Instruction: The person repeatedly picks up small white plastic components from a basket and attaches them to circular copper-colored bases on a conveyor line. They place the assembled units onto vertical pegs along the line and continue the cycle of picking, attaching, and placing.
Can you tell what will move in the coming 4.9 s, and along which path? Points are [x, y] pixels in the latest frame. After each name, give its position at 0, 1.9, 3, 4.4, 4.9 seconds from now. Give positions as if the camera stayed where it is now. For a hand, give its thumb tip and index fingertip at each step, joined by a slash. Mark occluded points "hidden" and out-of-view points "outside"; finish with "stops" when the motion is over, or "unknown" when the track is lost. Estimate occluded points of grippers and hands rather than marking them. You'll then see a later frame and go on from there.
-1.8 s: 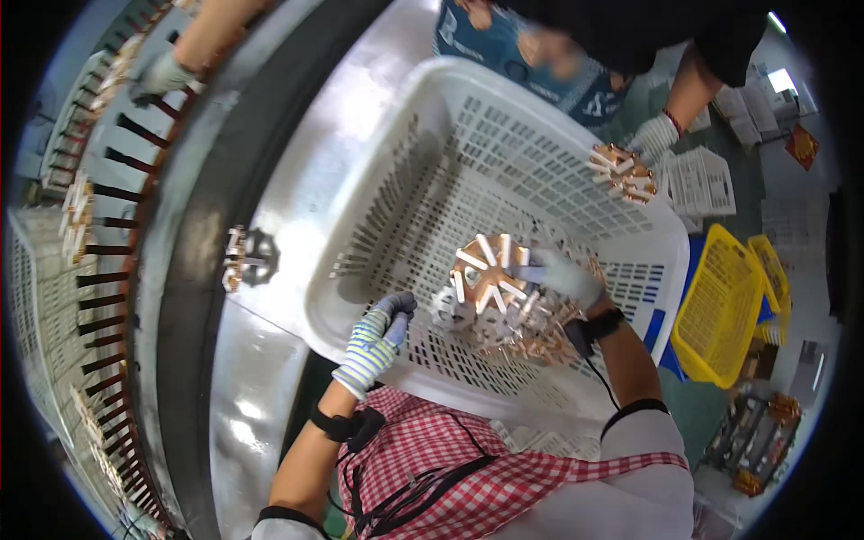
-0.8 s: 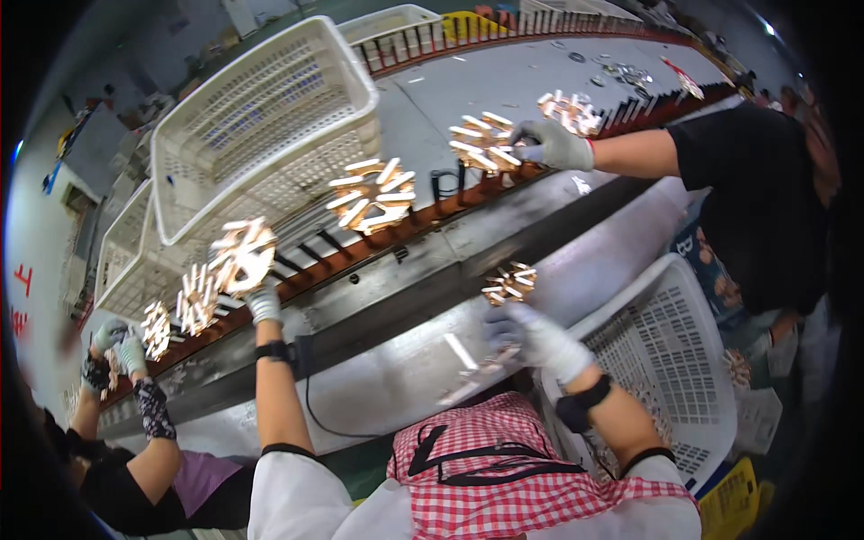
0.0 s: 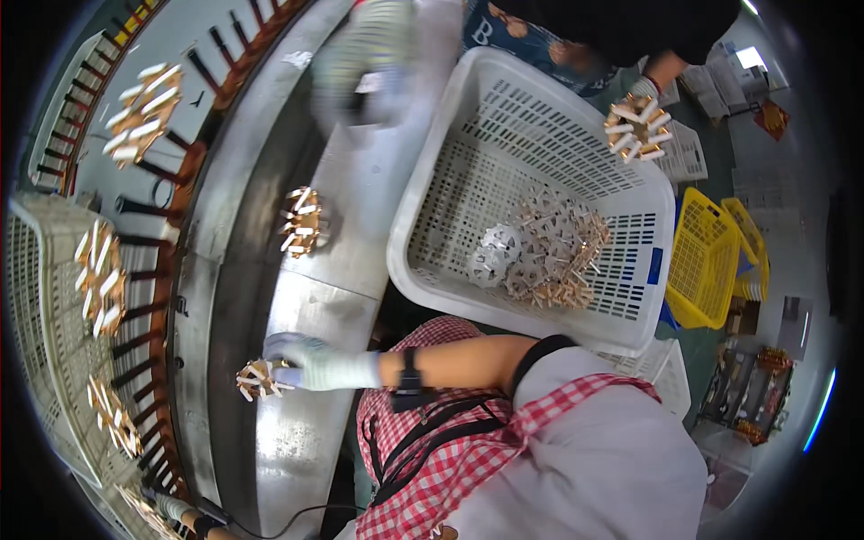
copper disc fixture with white tubes: [146, 510] [96, 449] [96, 449] hidden hidden
copper disc fixture with white tubes: [262, 379] [236, 273] stops
copper disc fixture with white tubes: hidden [194, 113] [113, 247] [97, 279] [97, 279]
copper disc fixture with white tubes: hidden [450, 35] [163, 117] [109, 179] [110, 239]
left hand: [159, 471]/[153, 471] [235, 135]/[218, 116] [138, 250]/[122, 248] [86, 227]/[84, 212] [93, 223]/[93, 201]
right hand: [278, 370]/[276, 357] [439, 73]/[427, 48] [175, 138]/[174, 128] [125, 149]/[121, 139] [99, 204]/[95, 201]

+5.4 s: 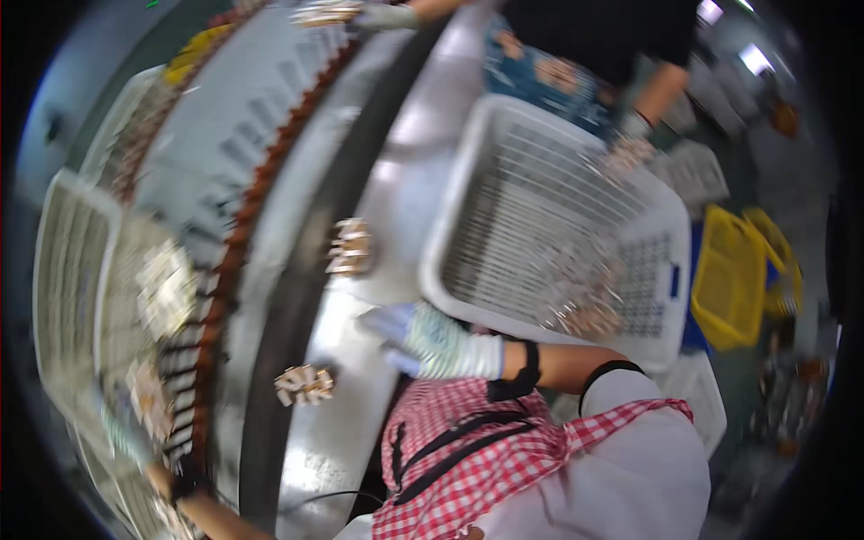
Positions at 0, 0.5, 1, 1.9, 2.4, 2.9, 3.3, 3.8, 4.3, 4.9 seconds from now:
copper disc fixture with white tubes: hidden hidden hidden [378, 514] [160, 435] [142, 434] [168, 497] [141, 502] hidden hidden
copper disc fixture with white tubes: hidden hidden hidden [504, 289] [176, 286] [140, 346] [152, 409] [143, 446] hidden hidden
left hand: [125, 393]/[108, 375] [582, 296]/[572, 291] [564, 291]/[559, 289] [388, 411]/[281, 400] [186, 419]/[174, 408] [159, 426]/[155, 424] [177, 472]/[168, 475] [125, 419]/[115, 413] unknown
right hand: [387, 356]/[366, 323] [590, 292]/[591, 287] [590, 288]/[590, 286] [462, 344]/[411, 331] [196, 334]/[185, 323] [150, 348]/[142, 351] [168, 413]/[160, 400] [306, 409]/[294, 384] [591, 305]/[585, 297] [625, 304]/[626, 295]

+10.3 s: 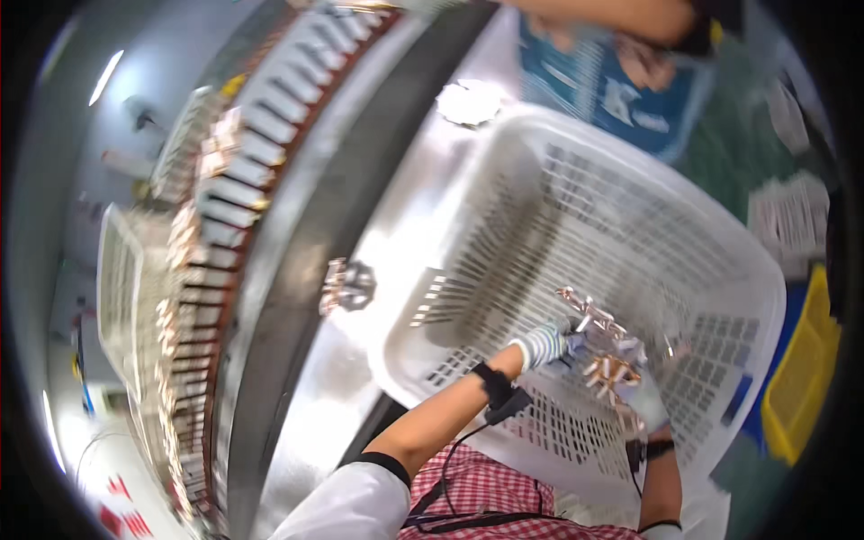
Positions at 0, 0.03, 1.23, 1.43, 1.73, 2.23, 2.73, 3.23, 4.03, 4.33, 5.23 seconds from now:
copper disc fixture with white tubes: [591, 313] [568, 320] [249, 109] [268, 107] [280, 119] [282, 89] hidden hidden hidden hidden hidden
copper disc fixture with white tubes: [610, 374] [609, 372] [250, 368] stops
copper disc fixture with white tubes: hidden hidden [643, 330] [643, 330] [643, 330] [643, 330] [686, 265] [689, 253] [683, 234] [706, 237] [736, 287]
left hand: [593, 336]/[592, 328] [573, 339]/[576, 328] [309, 131]/[293, 117] [310, 126]/[290, 116] [318, 147]/[301, 133] [503, 189]/[510, 176] [635, 302]/[629, 297] [642, 300]/[643, 285] [621, 283]/[623, 279] [622, 298]/[628, 291] [651, 288]/[652, 275]
right hand: [618, 385]/[618, 368] [614, 382]/[617, 363] [345, 316]/[360, 303] [461, 332]/[474, 323] [516, 350]/[522, 349] [668, 332]/[670, 337] [678, 285]/[675, 274] [682, 277]/[683, 279] [679, 255]/[675, 255] [694, 285]/[701, 269] [730, 345]/[723, 331]

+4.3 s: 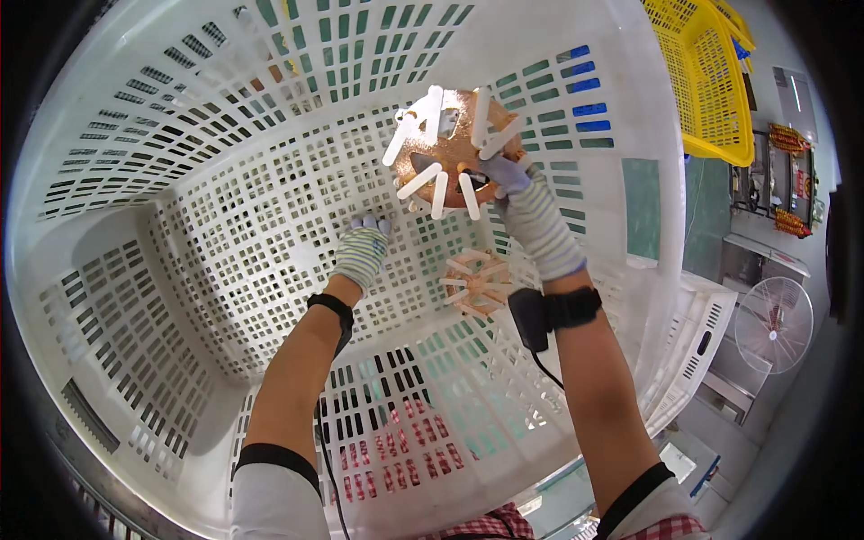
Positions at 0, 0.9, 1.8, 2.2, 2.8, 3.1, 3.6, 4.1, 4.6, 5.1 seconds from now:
copper disc fixture with white tubes: [455, 151] [633, 412] outside outside outside outside outside outside outside outside
left hand: [380, 243]/[381, 224] [393, 369]/[374, 337] [268, 537]/[273, 526] outside outside outside outside outside outside outside
right hand: [485, 196]/[482, 157] [634, 347]/[607, 312] outside outside outside outside outside outside outside/[210, 536] outside/[216, 533]

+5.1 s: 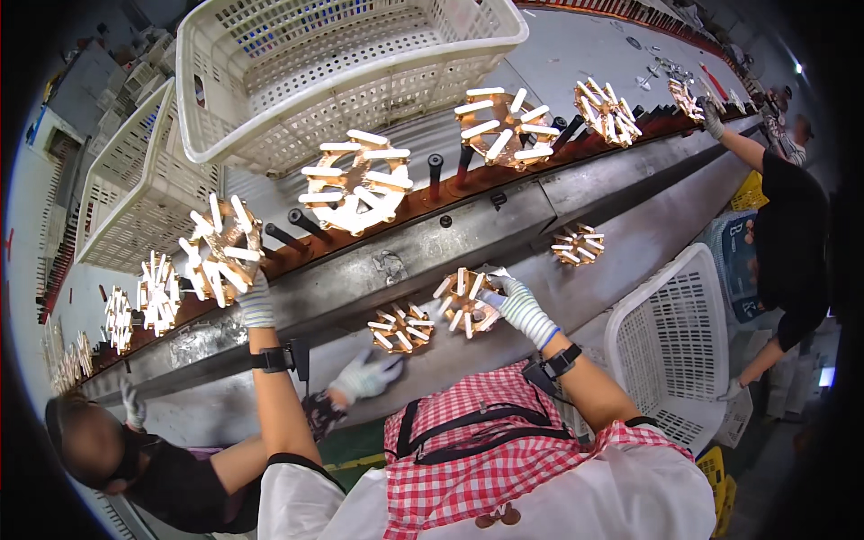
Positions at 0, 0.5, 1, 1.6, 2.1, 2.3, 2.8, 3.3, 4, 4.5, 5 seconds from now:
copper disc fixture with white tubes: [578, 244] [578, 244] [578, 244] [578, 244] [576, 234] [592, 236] [691, 252] [727, 241] [729, 216] [723, 205] [693, 192]
copper disc fixture with white tubes: [223, 250] [175, 280] [176, 271] [176, 271] hidden hidden hidden hidden hidden hidden hidden
copper disc fixture with white tubes: [468, 301] [442, 325] [458, 318] [551, 102] [458, 115] [487, 123] [565, 114] [565, 114] [565, 114] hidden hidden
left hand: [242, 255]/[236, 251] [199, 266]/[203, 255] [417, 341]/[402, 301] [534, 136]/[533, 116] [460, 133]/[453, 114] [460, 154]/[445, 134] [705, 230]/[708, 217] [730, 231]/[737, 218] [725, 213]/[727, 204] [723, 181]/[717, 167] [696, 203]/[693, 191]
right hand: [484, 294]/[486, 287] [462, 316]/[466, 310] [499, 308]/[475, 312] [647, 293]/[631, 291] [595, 234]/[591, 231] [603, 234]/[596, 232] [705, 247]/[688, 243] [745, 239]/[728, 236] [752, 212]/[735, 209] [741, 197]/[727, 198] [719, 177]/[704, 178]

